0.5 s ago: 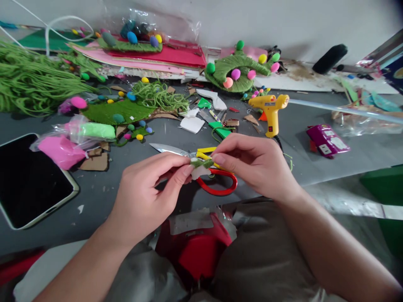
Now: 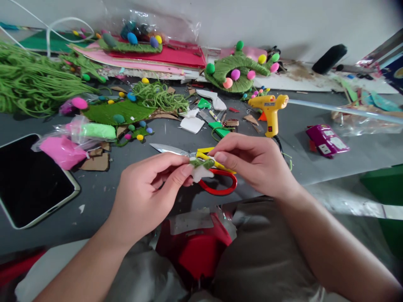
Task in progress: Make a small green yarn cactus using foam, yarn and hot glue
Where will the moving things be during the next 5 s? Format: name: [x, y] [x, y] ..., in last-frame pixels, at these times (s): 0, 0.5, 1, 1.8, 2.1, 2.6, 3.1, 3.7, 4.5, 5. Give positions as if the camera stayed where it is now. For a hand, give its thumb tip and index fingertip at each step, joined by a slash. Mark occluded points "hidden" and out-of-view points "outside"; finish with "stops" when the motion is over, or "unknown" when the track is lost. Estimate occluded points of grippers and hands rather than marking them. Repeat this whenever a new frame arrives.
white foam cactus shape with green yarn: [201, 169] [203, 178] [201, 175] [197, 163] [197, 165] [198, 165] [198, 166] [197, 164] [198, 166] [194, 159]
left hand: [191, 170]/[193, 171] [194, 172]/[199, 178] [192, 172]/[196, 174] [190, 171]/[191, 167] [189, 166]/[188, 162] [192, 166]/[193, 165] [191, 167]/[190, 165] [192, 169]/[192, 165] [194, 169]/[190, 168] [186, 164]/[189, 160]
right hand: [214, 161]/[212, 159] [217, 172]/[214, 168] [224, 162]/[209, 152] [202, 173]/[210, 176] [201, 174]/[209, 177] [203, 176]/[211, 180] [204, 174]/[210, 181] [203, 170]/[210, 179] [203, 176]/[212, 183] [196, 165]/[209, 171]

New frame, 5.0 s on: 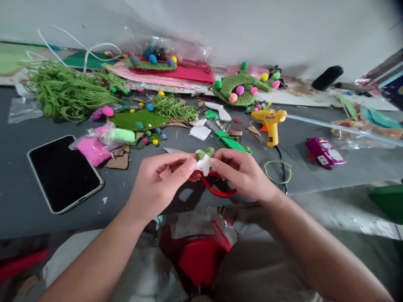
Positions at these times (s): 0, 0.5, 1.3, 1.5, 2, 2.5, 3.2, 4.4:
white foam cactus shape with green yarn: [204, 161] [195, 162] [190, 171] [191, 172] [206, 158] [203, 163] [204, 165] [205, 166]
left hand: [198, 165]/[200, 162] [182, 152]/[186, 151] [179, 151]/[179, 159] [175, 147]/[174, 161] [152, 131]/[152, 152] [194, 162]/[196, 160] [200, 164]/[198, 163] [200, 164]/[199, 164]
right hand: [206, 166]/[216, 173] [200, 166]/[209, 172] [195, 175]/[204, 179] [197, 175]/[205, 179] [213, 157]/[221, 169] [210, 165]/[216, 175] [210, 169]/[219, 180] [210, 169]/[220, 180]

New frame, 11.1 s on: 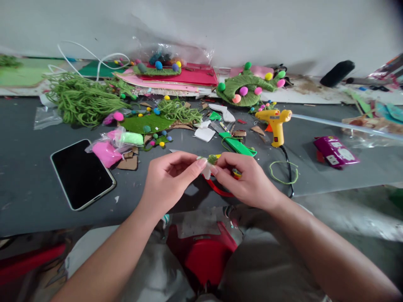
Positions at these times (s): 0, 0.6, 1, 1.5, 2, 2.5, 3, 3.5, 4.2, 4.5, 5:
white foam cactus shape with green yarn: [208, 166] [211, 161] [210, 161] [208, 166] [207, 168] [207, 167] [206, 159] [213, 144] [211, 139] [207, 135] [205, 135]
left hand: [206, 162]/[202, 164] [182, 145]/[186, 149] [193, 154]/[189, 154] [203, 160]/[200, 163] [207, 163]/[201, 168] [206, 162]/[202, 166] [203, 148]/[200, 155] [217, 136]/[209, 144] [210, 135]/[204, 144] [203, 130]/[201, 137] [201, 129]/[198, 139]
right hand: [211, 170]/[222, 179] [215, 164]/[223, 174] [216, 163]/[224, 174] [213, 168]/[221, 179] [211, 172]/[220, 182] [211, 170]/[219, 179] [213, 161]/[222, 171] [220, 145]/[228, 157] [216, 140]/[214, 143] [215, 137]/[212, 137] [214, 133]/[209, 135]

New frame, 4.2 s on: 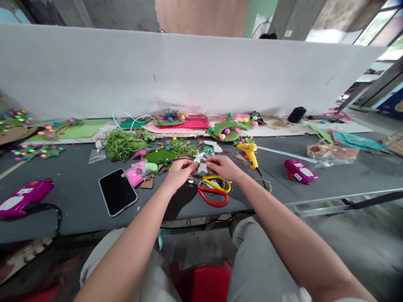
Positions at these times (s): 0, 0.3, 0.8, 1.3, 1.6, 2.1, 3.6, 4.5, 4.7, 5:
white foam cactus shape with green yarn: [202, 164] [200, 162] [199, 162] [198, 162] [198, 163] [201, 162] [195, 158] [195, 157] [197, 158] [201, 159]
thin green stick: [191, 186] [191, 186] [191, 186] [191, 186] [191, 186] [191, 186] [190, 186] [237, 120] [240, 144] [208, 156]
left hand: [201, 162]/[198, 168] [197, 159]/[197, 164] [196, 159]/[195, 165] [195, 158]/[194, 164] [196, 159]/[194, 165] [198, 162]/[197, 162] [195, 161]/[194, 160] [196, 160]/[194, 158] [199, 161]/[197, 159] [204, 163]/[200, 162]
right hand: [205, 165]/[205, 167] [206, 163]/[204, 163] [205, 161]/[202, 162] [204, 162]/[200, 160] [204, 164]/[200, 162] [205, 162]/[202, 161] [193, 188]/[194, 187] [223, 130]/[221, 132] [223, 135]/[222, 132] [209, 155]/[210, 155]

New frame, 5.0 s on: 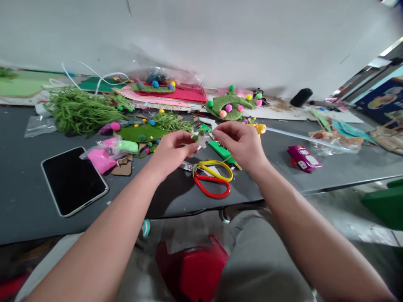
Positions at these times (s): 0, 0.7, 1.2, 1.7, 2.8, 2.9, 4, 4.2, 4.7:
white foam cactus shape with green yarn: [200, 138] [200, 142] [201, 142] [199, 141] [197, 143] [199, 146] [192, 142] [193, 142] [204, 158]
thin green stick: [211, 134] hidden hidden hidden [209, 147] [210, 149] [204, 150] [205, 150] [208, 145]
left hand: [204, 145]/[197, 142] [203, 146]/[199, 142] [202, 144]/[199, 142] [208, 146]/[201, 137] [204, 148]/[199, 134] [206, 152]/[202, 137] [201, 146]/[191, 136] [201, 146]/[191, 136] [210, 165]/[204, 151]
right hand: [213, 133]/[213, 133] [208, 142]/[205, 144] [207, 139]/[210, 148] [205, 139]/[206, 144] [209, 150]/[204, 151] [209, 151]/[205, 151] [209, 151]/[200, 151] [211, 152]/[200, 153] [213, 155]/[208, 156]

